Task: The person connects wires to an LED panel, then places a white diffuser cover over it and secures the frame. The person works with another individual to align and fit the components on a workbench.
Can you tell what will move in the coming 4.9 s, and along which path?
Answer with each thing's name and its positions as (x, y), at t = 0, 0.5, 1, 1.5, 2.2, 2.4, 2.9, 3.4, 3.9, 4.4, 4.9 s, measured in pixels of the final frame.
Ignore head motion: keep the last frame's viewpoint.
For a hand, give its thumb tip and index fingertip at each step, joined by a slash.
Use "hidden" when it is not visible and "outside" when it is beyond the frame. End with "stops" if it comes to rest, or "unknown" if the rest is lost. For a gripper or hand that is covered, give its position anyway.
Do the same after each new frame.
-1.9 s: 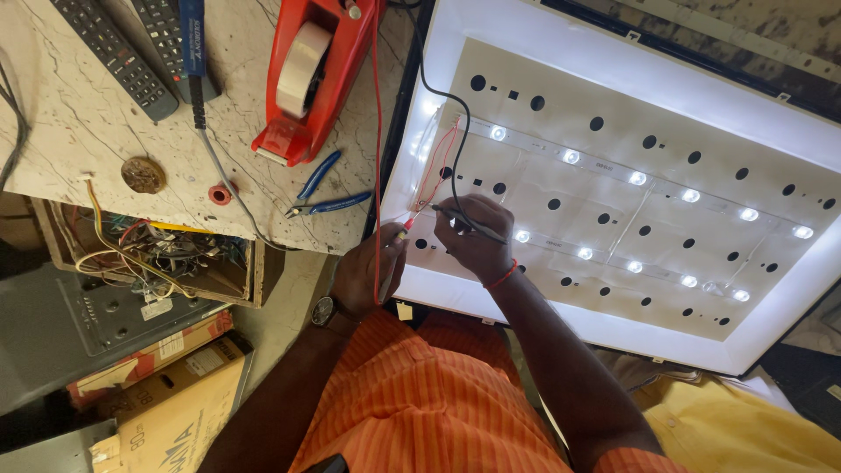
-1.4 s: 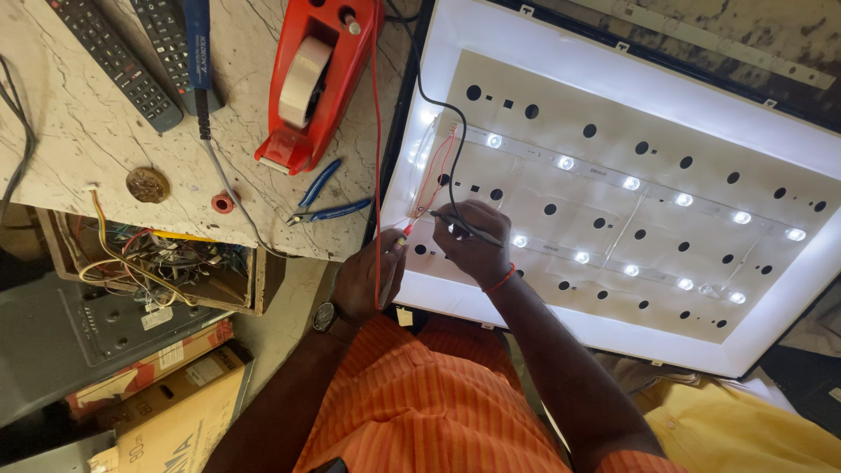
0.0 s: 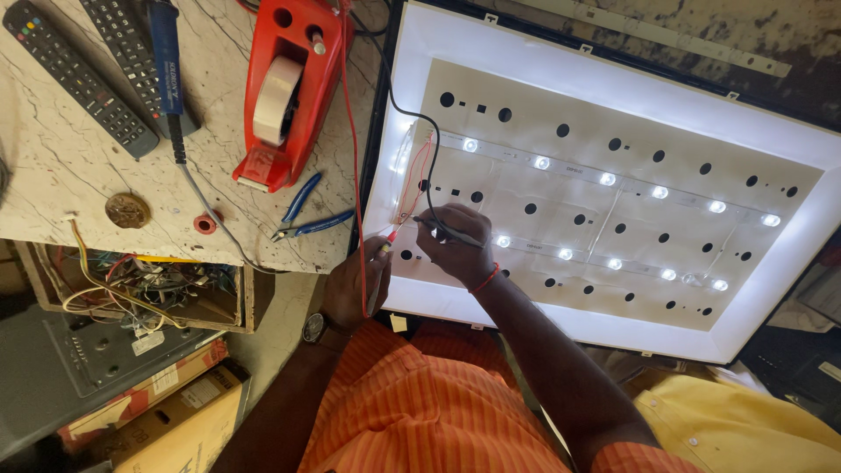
red test probe with lead: (388, 242) (387, 240) (387, 237) (387, 233) (392, 217) (394, 211) (403, 187) (404, 178) (405, 175) (422, 203) (520, 109)
black test probe with lead: (448, 231) (448, 229) (448, 226) (448, 221) (450, 207) (452, 198) (459, 167) (463, 158) (461, 156) (495, 138) (526, 123)
left hand: (390, 257)/(383, 254) (391, 255)/(384, 251) (391, 252)/(384, 250) (392, 251)/(385, 248) (393, 248)/(389, 243) (396, 245)/(393, 244) (407, 234)/(405, 229) (410, 225)/(407, 221) (410, 224)/(409, 218) (438, 265)/(428, 254) (514, 249)/(491, 233)
right hand: (422, 223)/(421, 217) (422, 221)/(422, 216) (423, 219)/(423, 214) (421, 217)/(423, 211) (425, 211)/(427, 205) (427, 209)/(429, 203) (437, 192)/(440, 184) (441, 187)/(444, 181) (444, 189)/(446, 182) (482, 182)/(478, 175) (590, 182)/(534, 189)

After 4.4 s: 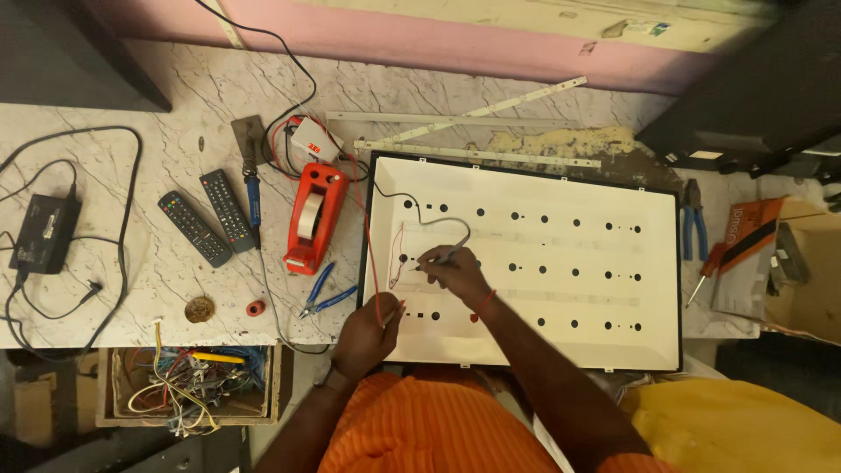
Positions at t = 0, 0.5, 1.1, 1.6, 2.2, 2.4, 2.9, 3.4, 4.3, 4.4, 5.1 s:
red test probe with lead: (398, 307) (433, 222) (496, 173) (542, 138) stops
black test probe with lead: (439, 259) (439, 228) (485, 166) (518, 121) stops
left hand: (404, 309)/(396, 306) (437, 269)/(422, 265) (418, 292)/(398, 278) (376, 332)/(358, 317) (419, 322)/(417, 281) (417, 300)/(408, 261) (406, 292)/(391, 253) (405, 310)/(397, 267) (420, 315)/(408, 266) (420, 314)/(407, 265) (385, 315)/(379, 264)
right hand: (424, 265)/(422, 263) (448, 212)/(434, 233) (541, 105)/(548, 100) (500, 295)/(514, 273) (503, 348)/(535, 323) (488, 390)/(503, 359) (503, 379)/(518, 356) (458, 351)/(464, 311) (452, 379)/(446, 359) (451, 379)/(446, 361) (458, 380)/(451, 364)

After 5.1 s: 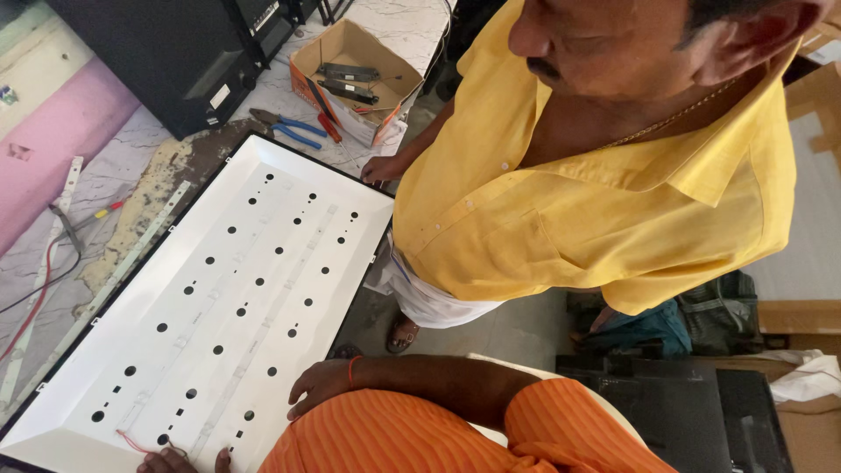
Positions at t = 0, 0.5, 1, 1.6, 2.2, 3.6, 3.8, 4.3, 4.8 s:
left hand: (226, 451)/(156, 448) (235, 434)/(168, 429) (224, 439)/(163, 434) (217, 444)/(158, 447) outside outside outside outside outside
right hand: (293, 420)/(296, 404) (290, 417)/(294, 401) (291, 411)/(293, 392) (290, 391)/(290, 383) outside outside outside outside outside

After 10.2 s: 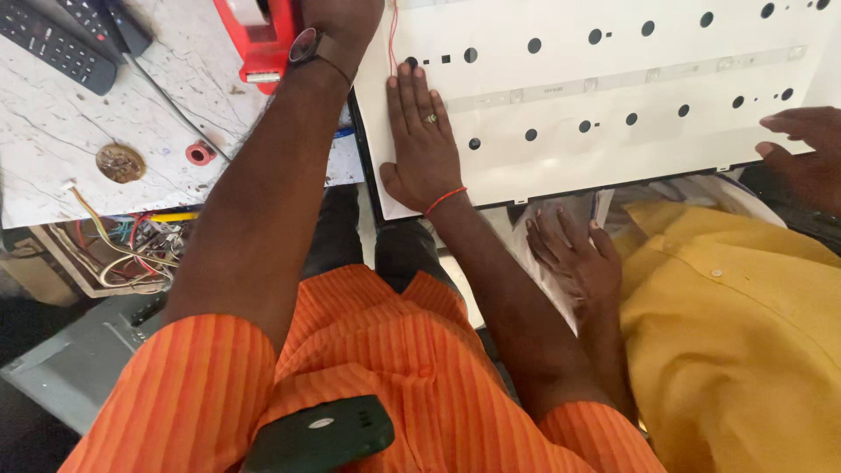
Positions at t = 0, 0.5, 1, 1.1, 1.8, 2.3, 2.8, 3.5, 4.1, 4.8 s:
strip of clear tape: (394, 46) (401, 66) (403, 66) (403, 65) (396, 66) (383, 69) (384, 78) stops
strip of clear tape: hidden hidden hidden hidden hidden hidden hidden (297, 159) (296, 170) (403, 56)
right hand: (395, 164)/(399, 76) (397, 200)/(407, 133) (397, 197)/(404, 133) (398, 197)/(403, 134) (393, 192)/(399, 137) (388, 194)/(393, 141) (343, 103)/(343, 89) (311, 208)/(315, 209) (314, 226)/(321, 234) (402, 127)/(404, 128)

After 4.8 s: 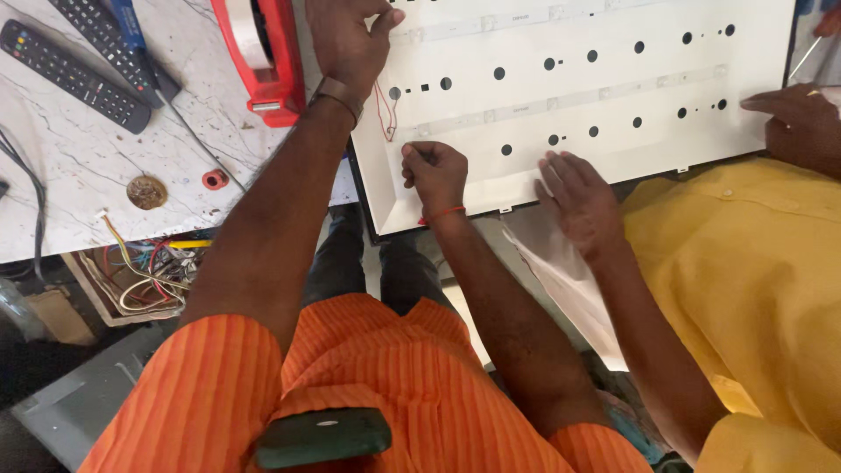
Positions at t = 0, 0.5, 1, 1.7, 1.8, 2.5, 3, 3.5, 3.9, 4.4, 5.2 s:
strip of clear tape: (401, 85) (401, 91) (401, 87) (396, 87) (397, 87) (385, 84) (379, 74) (370, 58) (356, 65) (380, 42) (380, 42)
left hand: (402, 15)/(388, 13) (397, 21)/(388, 23) (396, 17)/(384, 22) (388, 14)/(370, 21) (391, 16)/(365, 20) (379, 38)/(373, 14) (389, 115)/outside (390, 116)/outside (384, 131)/outside (332, 92)/(318, 75) (156, 62)/(228, 82)
right hand: (405, 149)/(407, 151) (406, 146)/(408, 147) (405, 145)/(407, 146) (401, 143)/(425, 144) (402, 144)/(426, 147) (353, 117)/(387, 54) (372, 185)/(404, 127) (415, 202)/(431, 156) (503, 235)/(522, 204) (473, 222)/(461, 223) (229, 85)/(246, 101)

